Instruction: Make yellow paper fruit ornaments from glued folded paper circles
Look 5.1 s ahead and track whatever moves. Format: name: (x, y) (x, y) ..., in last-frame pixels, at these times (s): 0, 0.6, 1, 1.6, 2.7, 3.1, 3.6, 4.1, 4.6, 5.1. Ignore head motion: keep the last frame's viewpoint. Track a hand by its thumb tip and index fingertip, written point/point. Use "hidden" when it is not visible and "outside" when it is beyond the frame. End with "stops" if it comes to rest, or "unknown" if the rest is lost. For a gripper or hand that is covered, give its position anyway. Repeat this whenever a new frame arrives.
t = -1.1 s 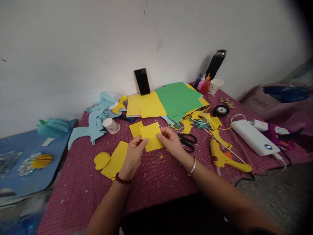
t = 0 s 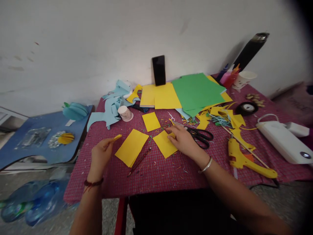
bunch of yellow paper circles: (116, 138) (167, 134) (163, 139) (155, 136) (162, 136) (162, 134) (163, 137) stops
left hand: (114, 143)/(117, 139) (148, 134)/(149, 125) (159, 137)/(159, 139) (151, 134)/(151, 136) (154, 137)/(153, 135) (157, 137)/(154, 140) (157, 138)/(156, 138) (155, 139)/(155, 138) (157, 141)/(156, 138) (159, 142)/(157, 138)
right hand: (169, 136)/(165, 132) (169, 135)/(168, 134) (170, 138)/(165, 134) (171, 137)/(177, 143) (171, 132)/(169, 127) (168, 134)/(169, 138) (168, 133)/(171, 135) (168, 135)/(167, 137) (167, 135)/(171, 138) (166, 137)/(170, 138)

